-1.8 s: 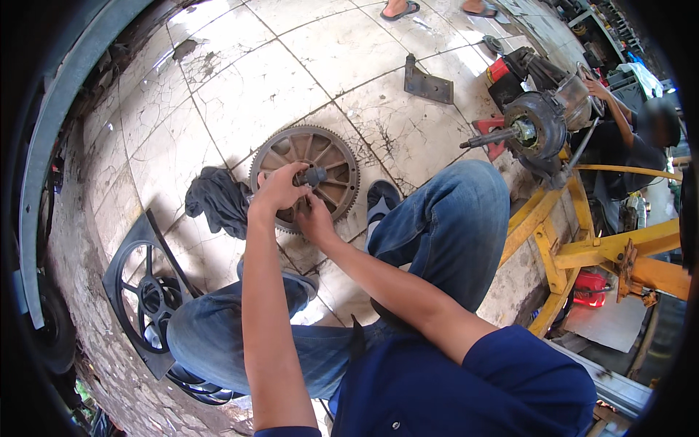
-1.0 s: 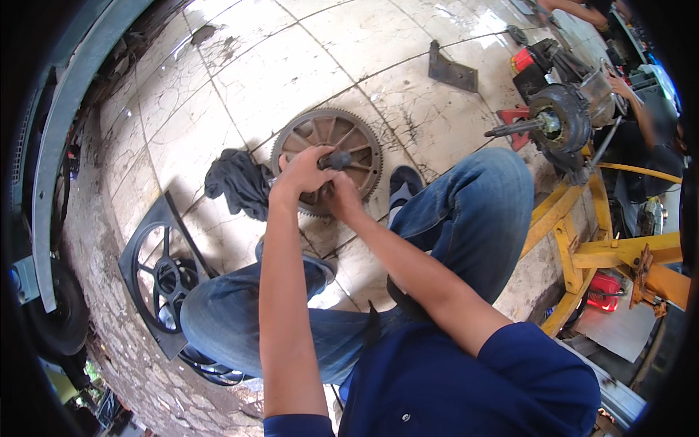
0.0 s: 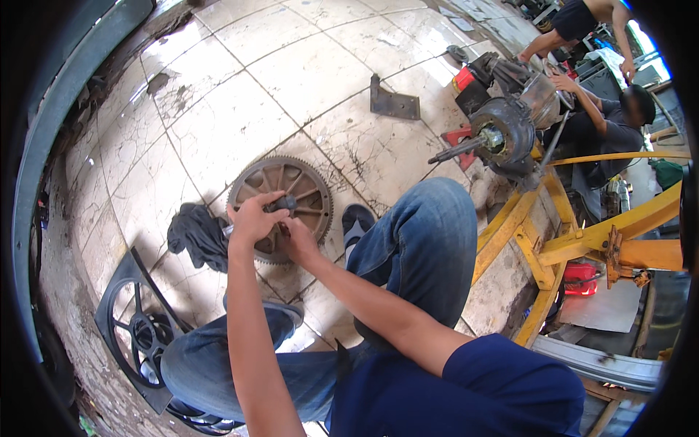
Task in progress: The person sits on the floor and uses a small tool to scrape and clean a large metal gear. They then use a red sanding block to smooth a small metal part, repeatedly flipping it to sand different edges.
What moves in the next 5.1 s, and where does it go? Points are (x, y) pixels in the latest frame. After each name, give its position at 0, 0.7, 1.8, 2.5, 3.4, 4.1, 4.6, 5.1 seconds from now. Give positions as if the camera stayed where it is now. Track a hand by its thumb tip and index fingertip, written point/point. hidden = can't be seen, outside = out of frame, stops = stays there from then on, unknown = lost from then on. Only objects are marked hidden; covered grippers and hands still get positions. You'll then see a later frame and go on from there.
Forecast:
left hand: (288, 213)/(281, 194) (286, 218)/(275, 199) (288, 216)/(277, 200) (282, 223)/(278, 195) stops

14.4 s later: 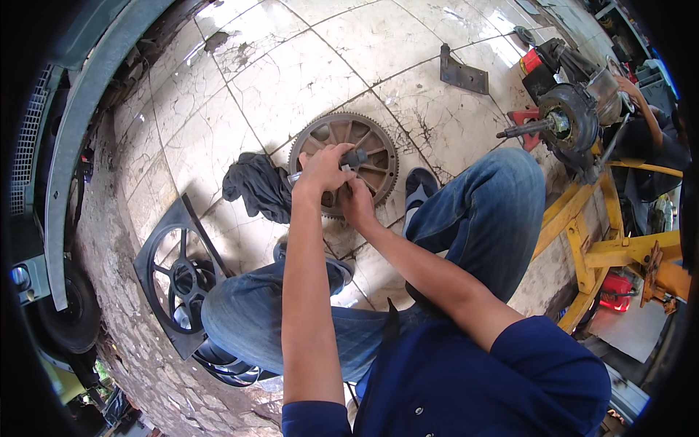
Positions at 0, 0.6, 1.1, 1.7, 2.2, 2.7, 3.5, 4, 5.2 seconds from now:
red sandpaper piece: (347, 181) (345, 188) hidden hidden (345, 190) (342, 190) (366, 180) (349, 187) hidden
left hand: (351, 173)/(350, 146) (355, 169)/(347, 150) (354, 170)/(346, 148) (355, 166)/(345, 150) (356, 169)/(344, 148) (353, 173)/(341, 155) (345, 162)/(337, 141) (348, 173)/(332, 158) (345, 169)/(332, 154)
right hand: (343, 194)/(342, 172) (339, 195)/(343, 174) (328, 193)/(339, 170) (329, 193)/(341, 166) (337, 197)/(347, 173) (333, 196)/(342, 173) (371, 191)/(373, 182) (350, 196)/(347, 185) (347, 195)/(343, 171)

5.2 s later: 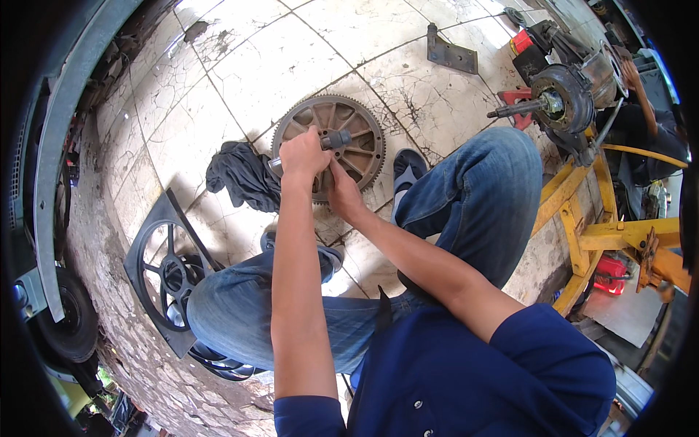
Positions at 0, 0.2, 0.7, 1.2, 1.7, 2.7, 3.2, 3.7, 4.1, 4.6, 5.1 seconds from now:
red sandpaper piece: hidden hidden hidden hidden hidden (367, 74) (342, 120) hidden hidden hidden hidden
left hand: (330, 153)/(317, 138) (331, 152)/(318, 137) (329, 153)/(318, 136) (331, 154)/(319, 137) (333, 151)/(319, 134) (337, 148)/(326, 126) (340, 148)/(315, 129) (346, 149)/(315, 134) (343, 150)/(318, 135) (333, 152)/(326, 130) (341, 147)/(330, 129)
right hand: (333, 180)/(329, 155) (334, 180)/(331, 156) (333, 177)/(329, 156) (332, 177)/(330, 154) (334, 176)/(330, 154) (366, 88)/(361, 70) (369, 125)/(358, 122) (361, 130)/(351, 131) (354, 128)/(349, 129) (358, 130)/(359, 129) (362, 114)/(343, 121)

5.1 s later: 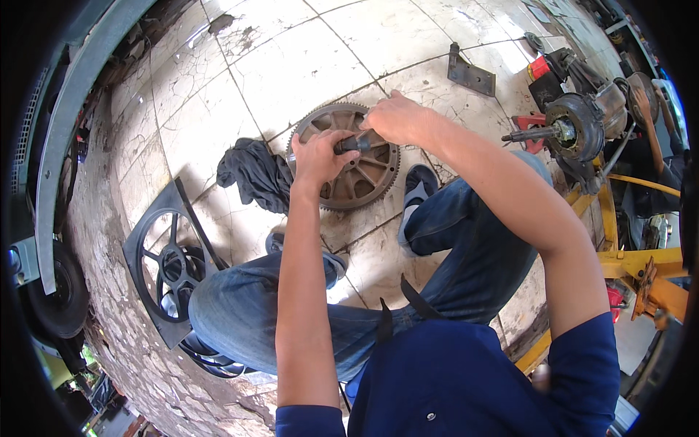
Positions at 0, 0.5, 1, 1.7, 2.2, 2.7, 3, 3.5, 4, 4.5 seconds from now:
red sandpaper piece: hidden hidden (347, 91) (342, 125) (345, 125) (348, 126) (343, 123) (349, 118) (344, 119) (340, 125)
left hand: (357, 155)/(348, 136) (352, 158)/(341, 137) (353, 148)/(331, 134) (347, 151)/(329, 135) (350, 152)/(328, 137) (350, 152)/(340, 138) (347, 152)/(341, 132) (354, 145)/(348, 129) (350, 148)/(341, 131) (346, 153)/(337, 136)
right hand: (382, 125)/(362, 129) (370, 139)/(364, 133) (360, 105)/(351, 78) (347, 139)/(347, 129) (349, 136)/(349, 132) (353, 139)/(354, 131) (350, 136)/(354, 132) (355, 132)/(359, 126) (350, 134)/(353, 128) (345, 140)/(350, 135)

